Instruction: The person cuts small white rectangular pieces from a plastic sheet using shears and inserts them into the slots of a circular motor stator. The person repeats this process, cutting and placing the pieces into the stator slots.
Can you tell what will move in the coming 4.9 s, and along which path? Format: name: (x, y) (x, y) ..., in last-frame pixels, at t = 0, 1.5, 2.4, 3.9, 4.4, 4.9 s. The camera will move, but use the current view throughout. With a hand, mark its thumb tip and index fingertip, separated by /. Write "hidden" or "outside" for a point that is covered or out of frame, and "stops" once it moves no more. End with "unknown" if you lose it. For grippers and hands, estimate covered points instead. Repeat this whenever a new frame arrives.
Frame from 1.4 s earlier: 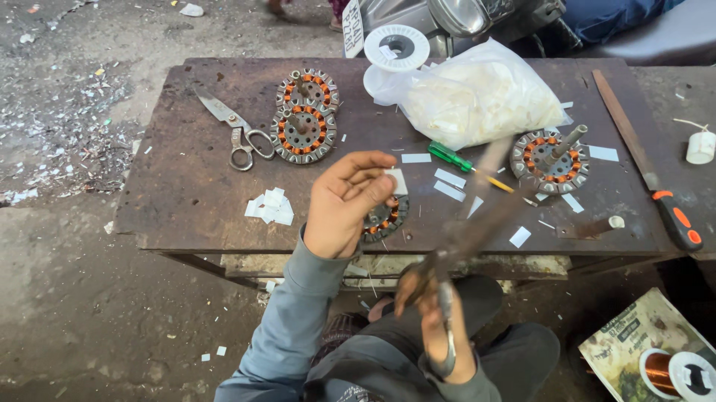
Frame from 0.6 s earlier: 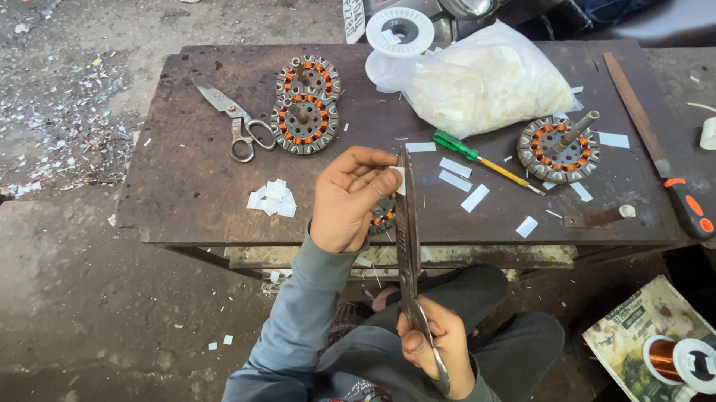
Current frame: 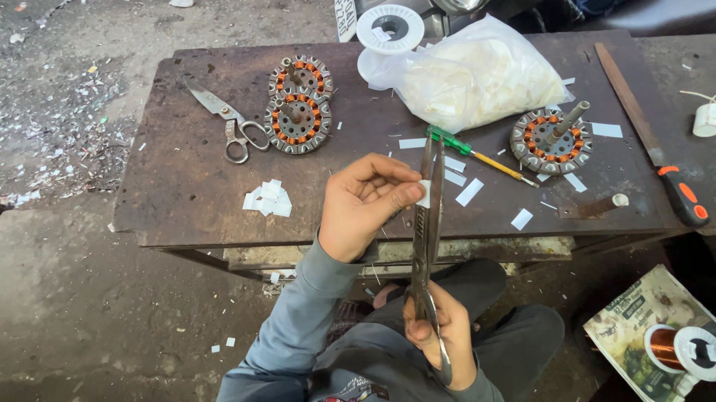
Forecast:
large metal shears: (424, 255) (415, 259) (435, 183) (399, 138) stops
green motor stator with copper coils: (383, 208) (383, 208) (383, 208) (383, 208) (379, 199) (372, 198)
small white plastic piece: (424, 193) (405, 189) (374, 178) (379, 189) (378, 164) (376, 165)
left hand: (412, 192)/(410, 176) (396, 193)/(392, 171) (367, 188)/(365, 175) (360, 185)/(357, 177) (366, 170)/(364, 152) (360, 173)/(357, 154)
right hand: (419, 334)/(406, 309) (419, 338)/(406, 317) (442, 220)/(462, 205) (383, 200)/(389, 186) (379, 164)/(387, 165) (368, 162)/(375, 156)

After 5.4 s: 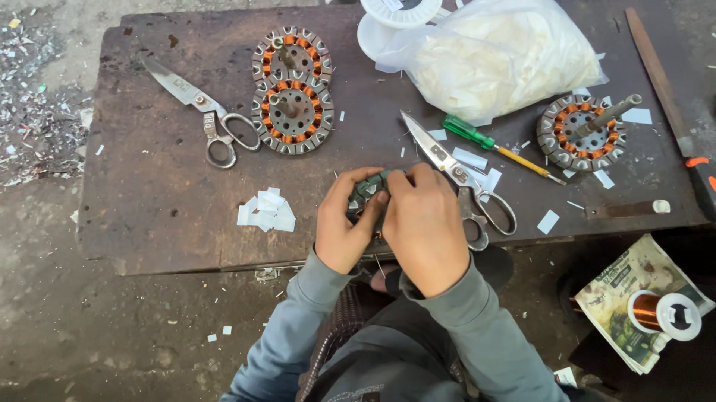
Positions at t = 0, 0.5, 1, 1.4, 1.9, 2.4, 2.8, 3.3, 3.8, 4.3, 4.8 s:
large metal shears: (460, 175) (460, 175) (460, 175) (460, 175) (460, 175) (459, 199) (473, 241) (479, 277) (455, 301) (468, 301) (475, 309)
green motor stator with copper coils: (374, 201) (384, 210) (385, 208) (388, 211) (386, 219) (396, 234) stops
small white plastic piece: hidden hidden hidden hidden hidden hidden hidden (278, 227) (448, 254) (468, 262) (475, 272)
left hand: (381, 195)/(376, 171) (391, 195)/(375, 174) (387, 191)/(377, 174) (388, 189)/(379, 175) (375, 192)/(372, 176) (283, 233)/(268, 218) (295, 223)/(283, 206) (292, 229)/(286, 223) (439, 263)/(442, 238) (451, 272)/(451, 252) (458, 284)/(459, 267)
right hand: (397, 196)/(396, 189) (410, 190)/(413, 163) (404, 186)/(408, 161) (400, 182)/(425, 129) (483, 192)/(480, 209) (469, 246)/(469, 208) (460, 274)/(487, 254) (475, 311)/(453, 307) (420, 341)/(438, 307) (442, 332)/(455, 323) (444, 339)/(455, 328)

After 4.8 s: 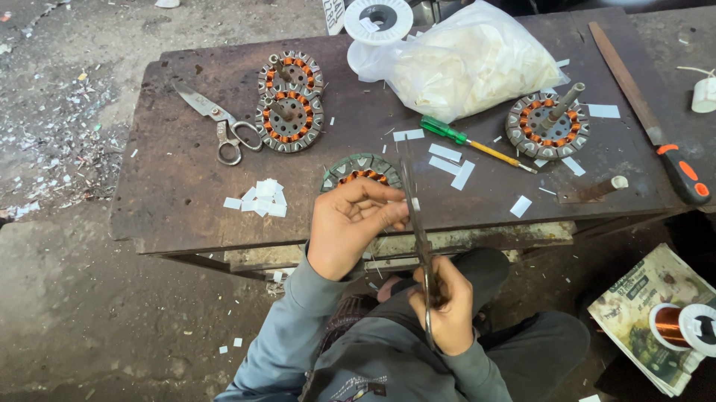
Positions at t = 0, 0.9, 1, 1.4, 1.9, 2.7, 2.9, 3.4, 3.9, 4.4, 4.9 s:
large metal shears: (422, 243) (495, 173) (514, 178) (472, 195) (480, 176) (427, 232) (410, 234) (360, 224) (366, 215) (385, 222) (437, 205)
small white plastic piece: (413, 203) (428, 246) (433, 241) (444, 260) hidden hidden hidden hidden hidden hidden hidden
small white plastic piece: hidden hidden hidden hidden hidden hidden hidden (325, 173) (344, 177) (362, 183) (398, 204)
left hand: (399, 213)/(401, 201) (412, 250)/(423, 230) (415, 256)/(429, 223) (435, 250)/(440, 238) (420, 241)/(428, 229) (287, 185)/(283, 176) (275, 174)/(278, 162) (328, 181)/(329, 164) (340, 186)/(341, 170) (359, 191)/(357, 175) (387, 210)/(384, 197)
right hand: (411, 292)/(419, 280) (436, 243)/(441, 223) (441, 240)/(451, 224) (447, 256)/(455, 241) (438, 239)/(447, 229) (419, 283)/(404, 274) (401, 288)/(392, 280) (346, 286)/(368, 257) (351, 267)/(368, 251) (386, 279)/(386, 267) (399, 259)/(406, 251)

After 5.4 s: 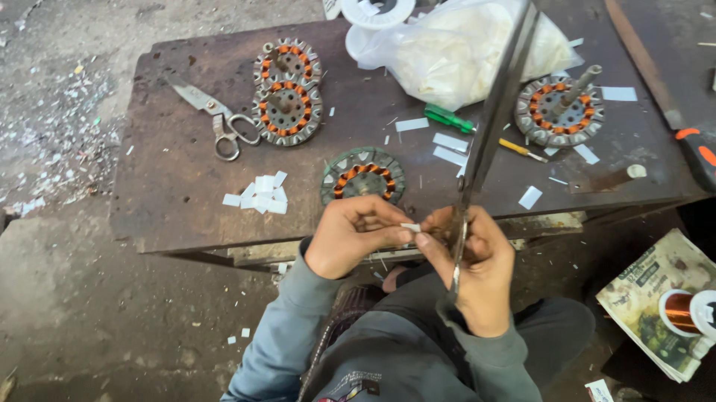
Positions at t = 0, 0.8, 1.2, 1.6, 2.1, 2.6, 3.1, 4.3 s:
large metal shears: (475, 179) (522, 187) (412, 250) (378, 262) (388, 260) (398, 253) (383, 259) (399, 254)
small white plastic piece: (411, 228) (417, 224) (359, 158) (346, 151) (360, 166) (370, 173) (328, 149) (379, 176)
left hand: (404, 236)/(404, 224) (405, 230)/(406, 220) (361, 172)/(358, 147) (336, 154)/(335, 135) (353, 172)/(350, 150) (362, 177)/(357, 153) (322, 159)/(321, 122) (373, 181)/(370, 162)
right hand: (421, 239)/(437, 218) (431, 240)/(449, 226) (429, 319)/(395, 287) (398, 343)/(371, 293) (404, 345)/(375, 289) (402, 333)/(403, 319) (388, 326)/(389, 318) (406, 330)/(389, 301)

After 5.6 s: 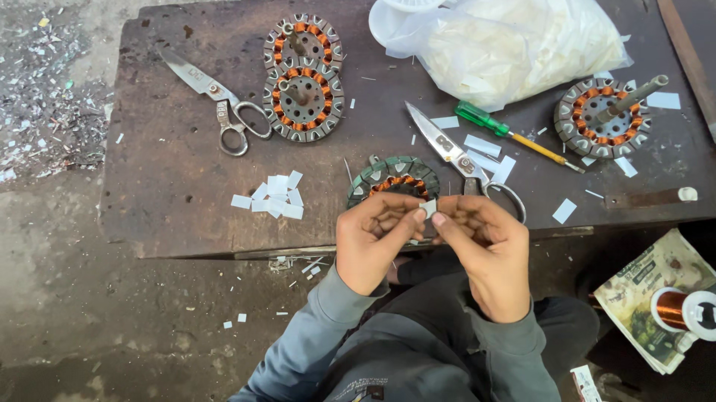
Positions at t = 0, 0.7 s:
small white plastic piece: (428, 208) (426, 227)
left hand: (416, 219)/(418, 205) (419, 227)/(406, 226)
right hand: (439, 220)/(440, 204) (433, 234)/(432, 217)

